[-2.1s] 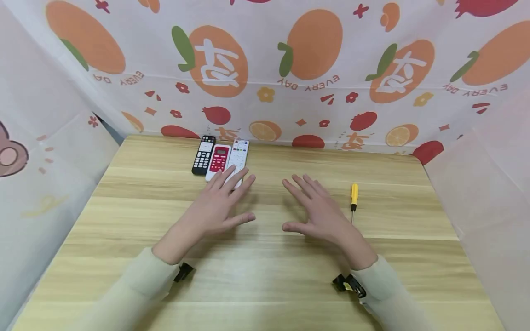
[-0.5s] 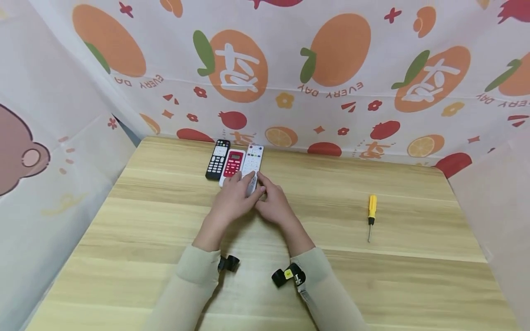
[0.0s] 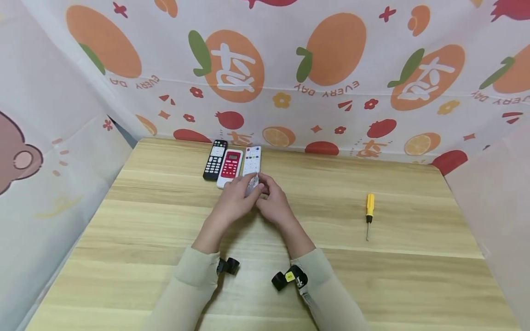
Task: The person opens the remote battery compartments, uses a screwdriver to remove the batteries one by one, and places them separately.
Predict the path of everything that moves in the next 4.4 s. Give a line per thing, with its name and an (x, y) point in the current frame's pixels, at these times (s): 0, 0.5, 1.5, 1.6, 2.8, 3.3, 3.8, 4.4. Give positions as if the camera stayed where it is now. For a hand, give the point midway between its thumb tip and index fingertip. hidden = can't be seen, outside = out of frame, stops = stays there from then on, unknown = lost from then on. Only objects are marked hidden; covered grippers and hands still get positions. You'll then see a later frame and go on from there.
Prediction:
white remote control: (252, 169) (256, 169) (271, 170) (270, 176) (274, 204) (268, 211) stops
white battery cover: hidden hidden (277, 190) (280, 197) (295, 206) (288, 212) (281, 215) (281, 214)
left hand: (245, 179) (248, 176) (265, 192) (266, 202) (266, 205) (260, 214) stops
right hand: (242, 185) (246, 181) (266, 176) (266, 180) (277, 196) (265, 200) (258, 207) (256, 208)

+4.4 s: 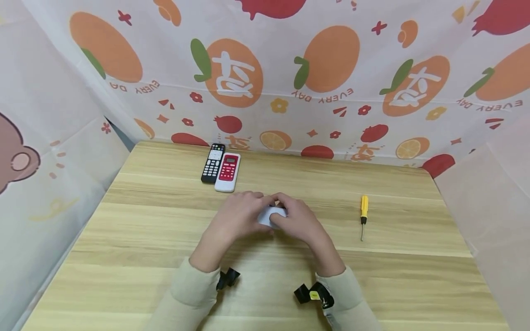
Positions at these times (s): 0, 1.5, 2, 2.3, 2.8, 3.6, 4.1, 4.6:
white remote control: (265, 216) (270, 216) (270, 220) (270, 222) stops
yellow-handled screwdriver: (364, 216) (364, 216) (364, 216) (364, 216) (366, 212) (363, 212) (336, 207) (311, 200)
white battery cover: (279, 216) (322, 204) (331, 223) (330, 228) (332, 222) stops
left hand: (262, 216) (262, 220) (260, 224) (261, 227) stops
right hand: (255, 210) (301, 200) (314, 228) (315, 231) (341, 203) (347, 194) (324, 187) (300, 185)

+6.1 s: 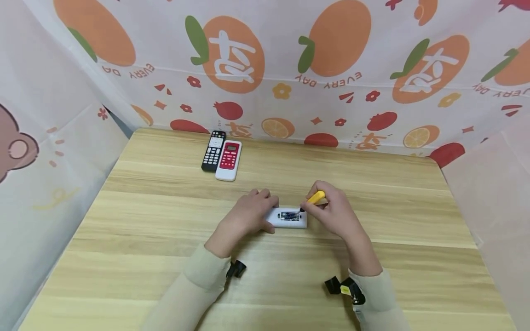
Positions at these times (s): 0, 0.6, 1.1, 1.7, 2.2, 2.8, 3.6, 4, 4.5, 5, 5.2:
yellow-handled screwdriver: (309, 204) (300, 214) (306, 228) (305, 227) (305, 226) (309, 223) (288, 147) (275, 162) (293, 189) (307, 183) (327, 178)
black and silver battery: (290, 214) (287, 214) (289, 214) (289, 213) (291, 212) (289, 194) stops
right hand: (291, 205) (279, 215) (286, 233) (288, 231) (289, 229) (294, 222) (261, 150) (255, 167) (272, 196) (280, 180) (297, 171)

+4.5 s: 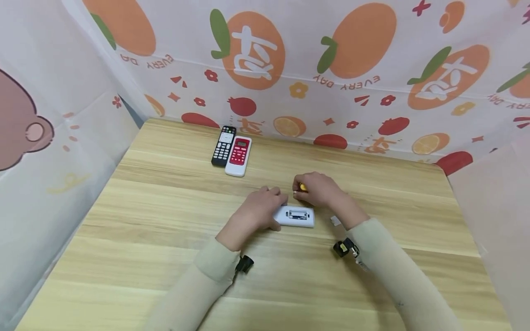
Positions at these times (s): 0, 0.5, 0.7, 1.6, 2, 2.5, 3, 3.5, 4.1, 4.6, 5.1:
yellow-handled screwdriver: (304, 188) (320, 182) (341, 179) (329, 188) (316, 201) (312, 205) (304, 210) (307, 219) (311, 214) (315, 212) (319, 210)
black and silver battery: (298, 217) (298, 217) (298, 217) (299, 217) (298, 217) (298, 217) (294, 217) (296, 215) (297, 212) (300, 208) (305, 206)
right hand: (281, 194) (291, 178) (310, 170) (312, 183) (305, 195) (296, 201) (286, 212) (288, 221) (293, 218) (296, 213) (300, 209)

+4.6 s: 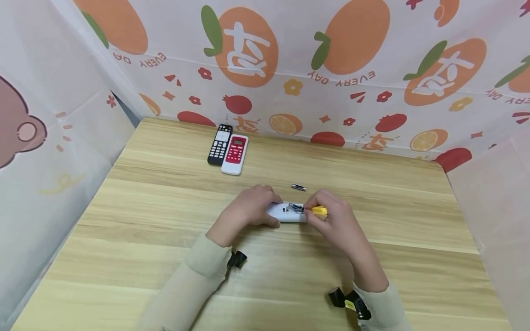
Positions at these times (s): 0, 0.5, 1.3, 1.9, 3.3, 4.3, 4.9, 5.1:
white remote control: (273, 211) (275, 212) (276, 214) (277, 214) (276, 216) (320, 183) (339, 166) (340, 167)
yellow-handled screwdriver: (311, 211) (314, 208) (318, 197) (327, 203) (384, 217) (389, 221) (393, 229) (394, 230)
black and silver battery: (296, 207) (300, 204) (295, 189) stops
left hand: (266, 217) (267, 216) (265, 218) (266, 218) (264, 219) (311, 184) (332, 170) (330, 171)
right hand: (291, 211) (295, 207) (300, 198) (315, 192) (362, 198) (366, 200) (368, 206) (368, 208)

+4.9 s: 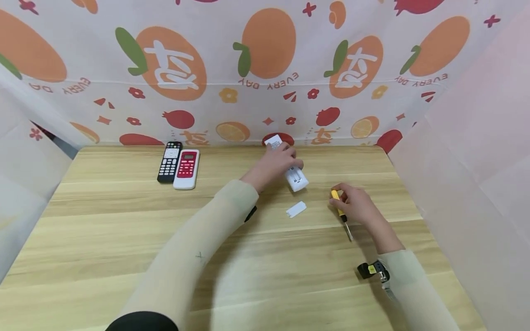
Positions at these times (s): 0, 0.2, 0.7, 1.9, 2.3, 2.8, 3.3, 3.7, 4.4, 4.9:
red and white remote control: (186, 169) (186, 169) (186, 169) (186, 169) (186, 172) (185, 181) (187, 183) (208, 181) (249, 187) (245, 195)
yellow-handled screwdriver: (342, 213) (343, 214) (346, 216) (331, 208) (332, 206) (330, 208) stops
left hand: (281, 168) (281, 170) (280, 174) (180, 190) (179, 198) (171, 196) (171, 189) (186, 178) (221, 181) (230, 193)
right hand: (319, 196) (319, 198) (322, 199) (311, 195) (314, 192) (311, 193) (310, 193) (293, 184) (243, 183) (238, 191)

